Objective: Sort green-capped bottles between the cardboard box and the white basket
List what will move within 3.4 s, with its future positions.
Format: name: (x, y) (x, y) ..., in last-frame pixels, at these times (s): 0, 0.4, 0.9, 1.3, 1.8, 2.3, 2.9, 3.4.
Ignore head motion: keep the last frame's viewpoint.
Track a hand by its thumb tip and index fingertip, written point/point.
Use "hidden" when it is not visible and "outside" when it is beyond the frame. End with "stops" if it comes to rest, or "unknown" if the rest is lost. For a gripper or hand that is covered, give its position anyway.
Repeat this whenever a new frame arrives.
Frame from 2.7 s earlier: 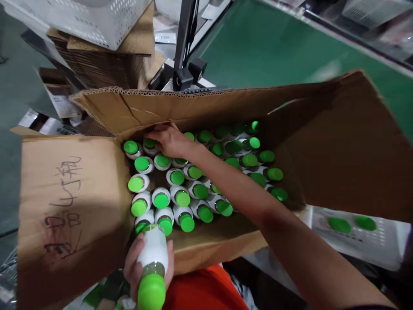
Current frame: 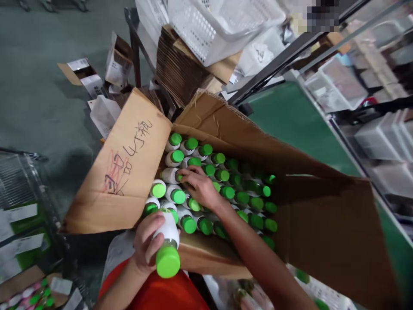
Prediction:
left hand: (172, 229)/(160, 233) (171, 229)/(161, 233) (171, 230)/(163, 238) (162, 238)/(164, 237) (161, 235)/(163, 237) stops
right hand: (185, 180)/(182, 183) (186, 181)/(184, 184) (174, 178)/(170, 181) (186, 181)/(185, 187) (187, 181)/(185, 187) (180, 181)/(172, 178) (188, 181)/(178, 179) (181, 181)/(170, 179)

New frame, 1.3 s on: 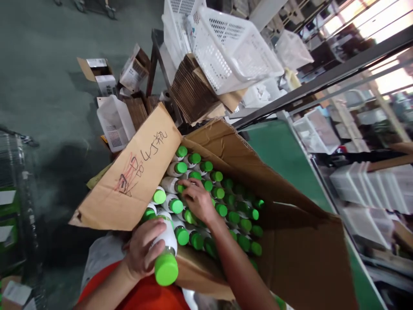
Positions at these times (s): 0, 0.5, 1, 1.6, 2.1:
right hand: (185, 193)/(184, 198) (187, 193)/(184, 198) (180, 191)/(174, 188) (187, 193)/(179, 189) (182, 192)/(173, 188)

